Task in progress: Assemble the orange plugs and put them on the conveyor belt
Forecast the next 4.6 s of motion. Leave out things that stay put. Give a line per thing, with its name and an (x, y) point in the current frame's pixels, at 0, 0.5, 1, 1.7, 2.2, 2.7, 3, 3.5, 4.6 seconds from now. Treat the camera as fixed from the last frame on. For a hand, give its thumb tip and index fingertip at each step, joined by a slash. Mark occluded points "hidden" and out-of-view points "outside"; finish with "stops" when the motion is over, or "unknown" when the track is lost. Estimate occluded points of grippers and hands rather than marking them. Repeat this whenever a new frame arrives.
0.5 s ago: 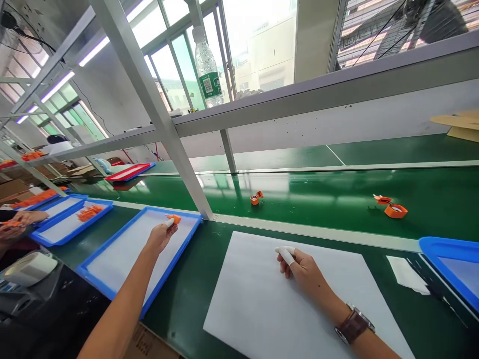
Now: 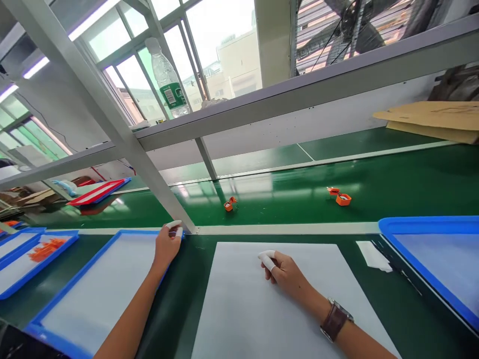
orange plug: (230, 205) (242, 197) (288, 259) (242, 263) (242, 260) (245, 262) (246, 262) (247, 256) hidden
left hand: (185, 233)/(183, 222) (240, 206)/(235, 201) (262, 265)/(261, 255) (250, 267)/(253, 258) (253, 270)/(254, 254) (252, 271)/(254, 259) (253, 271)/(256, 261) (256, 267)/(253, 254) (179, 229)/(177, 219)
right hand: (264, 257)/(264, 267) (266, 251)/(266, 261) (266, 256)/(263, 248) (257, 267)/(258, 255) (262, 265)/(257, 256) (261, 267)/(255, 261) (259, 268)/(254, 264) (270, 245)/(261, 253) (264, 253)/(262, 267)

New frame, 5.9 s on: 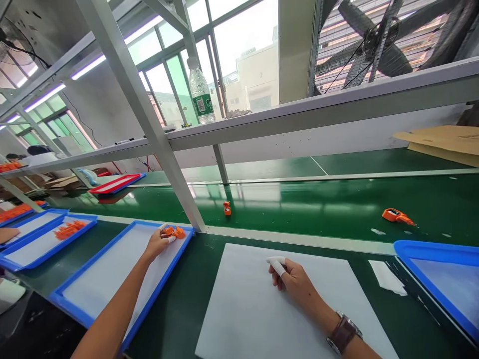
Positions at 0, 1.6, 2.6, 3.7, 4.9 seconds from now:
orange plug: (168, 232) hidden (215, 243) (258, 273) (258, 275)
orange plug: (227, 209) hidden (316, 270) stops
right hand: (272, 260)/(271, 272) (275, 271)/(279, 278) (274, 275)/(266, 276) (267, 279)/(260, 274) (267, 281)/(261, 275)

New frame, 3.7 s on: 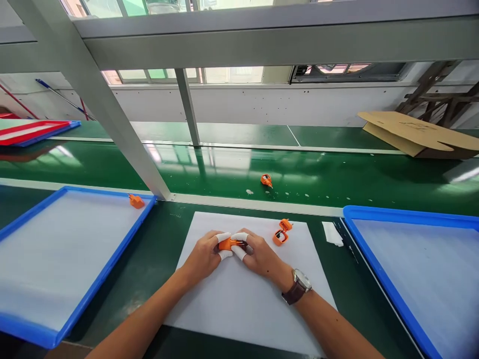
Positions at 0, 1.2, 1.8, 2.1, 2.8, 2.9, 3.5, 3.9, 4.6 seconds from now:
orange plug: (228, 243) (229, 244) (230, 243) (219, 230) (108, 213) (116, 207) (122, 203) stops
orange plug: (266, 181) (266, 181) (266, 181) (266, 181) (266, 181) (266, 181) (266, 181) (207, 190) (225, 228)
left hand: (223, 249)/(233, 237) (231, 253)/(234, 240) (226, 250)/(235, 235) (221, 237)/(224, 228) (121, 215)/(114, 208) (122, 213)/(116, 204) (202, 182)/(191, 173) (223, 194)/(219, 185) (227, 239)/(234, 223)
right hand: (237, 248)/(231, 244) (237, 249)/(232, 244) (234, 246)/(231, 239) (241, 232)/(234, 231) (238, 237)/(231, 238) (237, 237)/(231, 237) (239, 235)/(236, 242) (241, 232)/(242, 215) (235, 247)/(237, 222)

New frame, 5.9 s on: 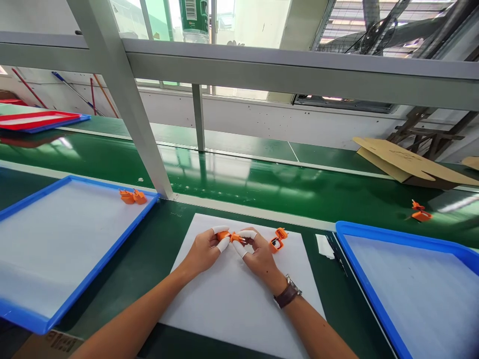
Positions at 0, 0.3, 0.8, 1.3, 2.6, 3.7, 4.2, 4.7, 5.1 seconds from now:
orange plug: (230, 236) (232, 235) (230, 238) (229, 236) (230, 240) (176, 205) (109, 201) (117, 193) (117, 193)
left hand: (228, 241)/(230, 230) (229, 243)/(231, 228) (230, 245)/(230, 231) (227, 244)/(229, 230) (229, 248)/(230, 237) (172, 205)/(177, 205) (117, 205)/(111, 202) (199, 198)/(196, 194) (278, 238)/(275, 238)
right hand: (237, 243)/(236, 238) (238, 241)/(239, 229) (236, 243)/(236, 233) (237, 238)/(239, 230) (237, 245)/(232, 237) (242, 237)/(237, 247) (234, 245)/(229, 243) (235, 247)/(229, 245) (234, 251)/(232, 250)

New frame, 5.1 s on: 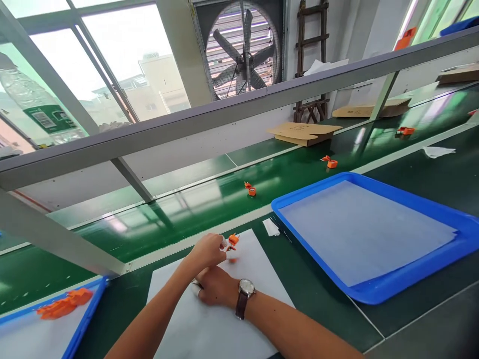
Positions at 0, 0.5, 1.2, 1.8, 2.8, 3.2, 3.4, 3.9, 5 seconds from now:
orange plug: (231, 243) (194, 234) (176, 278) (166, 283) (175, 296) (179, 291) (179, 292) (186, 290) (188, 295)
orange plug: (251, 189) (251, 189) (251, 189) (200, 240) (218, 254) stops
left hand: (228, 251)/(226, 253) (202, 241)/(196, 231) (170, 296)/(172, 290) (167, 289)/(169, 274) (169, 303)/(173, 285) (173, 295)/(176, 287) (175, 294)/(177, 288) (183, 300)/(184, 283) (184, 302)/(188, 290)
right hand: (199, 289)/(198, 289) (194, 286)/(195, 283) (220, 220)/(218, 214) (216, 247)/(206, 245) (174, 295)/(177, 288) (178, 302)/(181, 281) (179, 303)/(177, 289) (188, 290)/(184, 285) (188, 295)/(184, 295)

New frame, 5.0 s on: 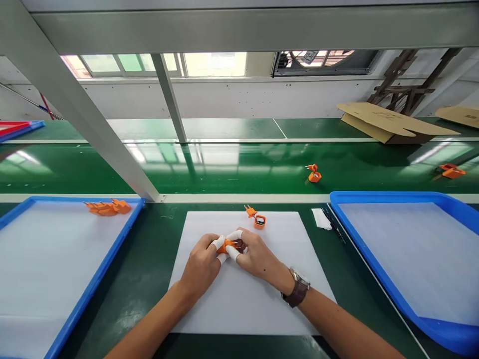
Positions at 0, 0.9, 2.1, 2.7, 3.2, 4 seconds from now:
orange plug: (227, 246) (102, 204) (76, 212) stops
orange plug: (257, 219) (257, 219) (251, 212) (221, 223) (219, 222) (228, 235)
orange plug: (314, 176) (314, 176) (314, 176) (314, 176) (247, 184) (273, 221)
left hand: (221, 251)/(228, 242) (112, 209)/(95, 203) (252, 240)/(252, 228) (229, 237)/(227, 223) (218, 235)/(222, 221) (220, 238)/(226, 229)
right hand: (230, 248)/(226, 246) (231, 254)/(223, 253) (259, 215)/(257, 217) (262, 194)/(263, 179) (248, 188)/(252, 173) (232, 232)/(225, 240)

